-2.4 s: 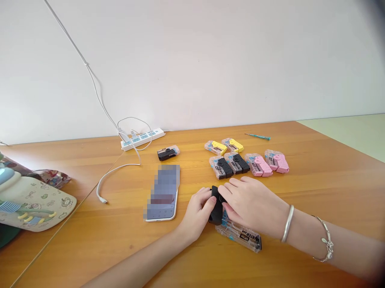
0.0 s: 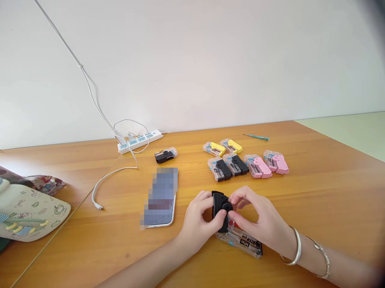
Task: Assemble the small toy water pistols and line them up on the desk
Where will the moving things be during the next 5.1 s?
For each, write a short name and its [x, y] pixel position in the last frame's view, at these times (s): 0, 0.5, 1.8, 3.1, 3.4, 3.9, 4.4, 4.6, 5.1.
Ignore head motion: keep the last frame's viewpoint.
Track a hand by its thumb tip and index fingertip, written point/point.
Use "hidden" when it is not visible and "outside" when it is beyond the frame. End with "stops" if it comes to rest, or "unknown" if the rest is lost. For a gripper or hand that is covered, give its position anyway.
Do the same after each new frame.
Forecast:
black toy pistol grip: [221, 210] [223, 213] [220, 207] [222, 206] [225, 205] [231, 213] [228, 208] [228, 208] [226, 204]
clear water pistol body with black tip: [241, 239] [241, 239] [241, 239] [236, 244] [235, 246] [234, 247] [229, 238] [228, 236] [233, 233]
left hand: [225, 210]/[229, 215] [229, 219]/[229, 221] [225, 207]/[225, 213] [225, 210]/[226, 216] [227, 213]/[230, 216] [233, 221]/[240, 220] [230, 215]/[240, 215] [229, 214]/[241, 215] [228, 214]/[238, 210]
right hand: [233, 208]/[233, 207] [230, 211]/[237, 223] [230, 211]/[227, 211] [229, 204]/[228, 209] [230, 200]/[228, 198] [233, 197]/[231, 191] [233, 197]/[234, 201] [233, 197]/[232, 198] [232, 195]/[227, 197]

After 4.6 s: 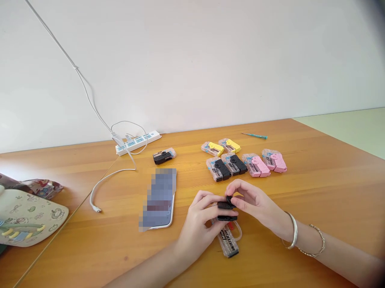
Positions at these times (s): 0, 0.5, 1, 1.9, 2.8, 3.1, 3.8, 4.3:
left hand: [228, 214]/[240, 215] [227, 214]/[236, 210] [224, 211]/[233, 209] [223, 212]/[235, 212] [225, 211]/[233, 210] [225, 212]/[234, 210] [225, 213]/[236, 216] [229, 215]/[235, 215]
right hand: [231, 197]/[230, 198] [231, 195]/[225, 197] [232, 199]/[226, 197] [236, 203]/[231, 200] [233, 199]/[229, 198] [232, 200]/[229, 199] [237, 205]/[232, 202] [236, 205]/[231, 205]

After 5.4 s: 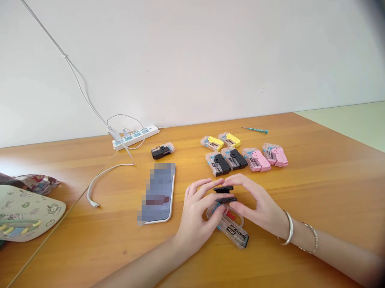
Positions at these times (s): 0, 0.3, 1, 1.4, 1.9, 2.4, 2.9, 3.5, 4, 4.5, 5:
black toy pistol grip: [224, 194] [238, 185] [239, 183] [240, 179] [233, 182] [238, 184] [235, 197] [232, 205] [230, 210] [232, 208] [231, 195]
clear water pistol body with black tip: [230, 225] [230, 223] [230, 222] [227, 211] [221, 206] [219, 205] [214, 208] [212, 210] [212, 215] [212, 213] [208, 206]
left hand: [219, 204]/[230, 198] [230, 219]/[229, 199] [235, 224]/[228, 205] [228, 213]/[222, 198] [227, 208]/[219, 196] [222, 198]/[212, 180] [215, 190]/[214, 183] [213, 193]/[212, 187] [214, 194]/[212, 191] [214, 192]/[208, 190] [207, 185]/[205, 185]
right hand: [230, 200]/[225, 187] [239, 175]/[236, 176] [231, 184]/[238, 177] [231, 183]/[232, 171] [237, 176]/[228, 166] [232, 183]/[232, 167] [226, 205]/[222, 182] [225, 213]/[220, 186] [223, 219]/[217, 188] [222, 217]/[222, 193] [227, 201]/[220, 182]

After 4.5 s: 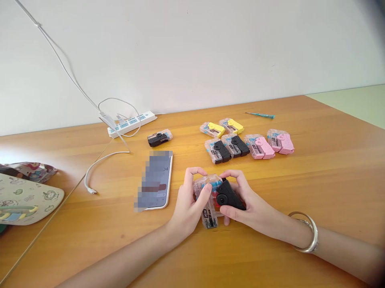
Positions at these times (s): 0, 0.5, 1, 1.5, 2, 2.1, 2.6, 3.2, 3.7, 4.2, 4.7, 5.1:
black toy pistol grip: [230, 196] [230, 183] [229, 197] [229, 201] [229, 202] [228, 202] [230, 199] [233, 194] [227, 192] [236, 189] [199, 159] [202, 154]
clear water pistol body with black tip: [208, 202] [204, 195] [207, 200] [207, 205] [208, 208] [208, 208] [212, 206] [221, 195] [215, 194] [223, 189] [192, 158] [193, 154]
left hand: [211, 181]/[205, 178] [204, 173]/[202, 173] [208, 179]/[208, 176] [210, 183]/[212, 180] [209, 183]/[213, 182] [209, 182]/[213, 181] [208, 181]/[212, 180] [215, 188]/[213, 171] [210, 179]/[207, 170] [201, 178]/[203, 171] [218, 213]/[232, 220] [221, 214]/[233, 219]
right hand: [219, 205]/[221, 181] [225, 190]/[219, 169] [220, 206]/[212, 178] [222, 211]/[208, 184] [221, 214]/[207, 190] [220, 214]/[208, 193] [221, 198]/[212, 191] [228, 186]/[219, 177] [219, 219]/[211, 179] [225, 209]/[218, 174] [195, 175]/[188, 150] [195, 157]/[191, 137]

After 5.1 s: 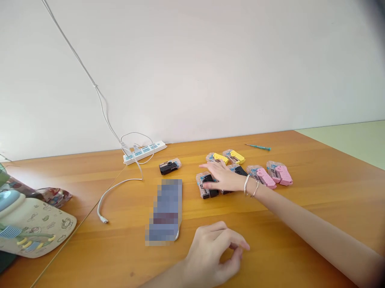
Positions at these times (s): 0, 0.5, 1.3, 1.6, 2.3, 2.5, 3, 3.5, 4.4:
yellow toy pistol grip: [238, 157] [237, 172] [237, 215] [235, 209] [231, 202] [231, 211] [231, 212] [242, 217] [238, 217]
clear water pistol body with yellow tip: [231, 157] [229, 173] [224, 218] [223, 216] [224, 211] [223, 218] [222, 217] [228, 235] [231, 240]
left hand: [234, 246]/[246, 252] [227, 251]/[245, 270] [222, 208]/[221, 205] [216, 201]/[221, 200] [218, 202]/[221, 197] [217, 201]/[221, 196] [220, 205]/[217, 194] [230, 220]/[230, 206] [231, 222]/[229, 211]

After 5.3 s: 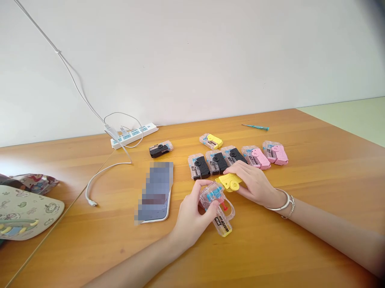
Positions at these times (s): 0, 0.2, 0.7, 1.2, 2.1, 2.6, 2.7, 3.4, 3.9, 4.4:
yellow toy pistol grip: [229, 182] [230, 180] [225, 189] [224, 195] [216, 184] [211, 179] [211, 179] [207, 180] [217, 183] [217, 200]
clear water pistol body with yellow tip: [217, 210] [226, 224] [224, 230] stops
left hand: [218, 200]/[215, 190] [225, 211]/[222, 205] [220, 205]/[212, 188] [224, 205]/[219, 211] [216, 192]/[218, 204] [213, 190]/[206, 206] [212, 190]/[206, 206] [208, 187]/[211, 202] [214, 193]/[219, 205] [207, 197]/[220, 208]
right hand: [230, 182]/[226, 178] [230, 180]/[226, 176] [226, 188]/[228, 185] [231, 192]/[235, 200] [222, 190]/[220, 184] [221, 187]/[222, 189] [220, 186]/[221, 188] [220, 182]/[214, 186] [232, 181]/[227, 186] [227, 192]/[217, 192]

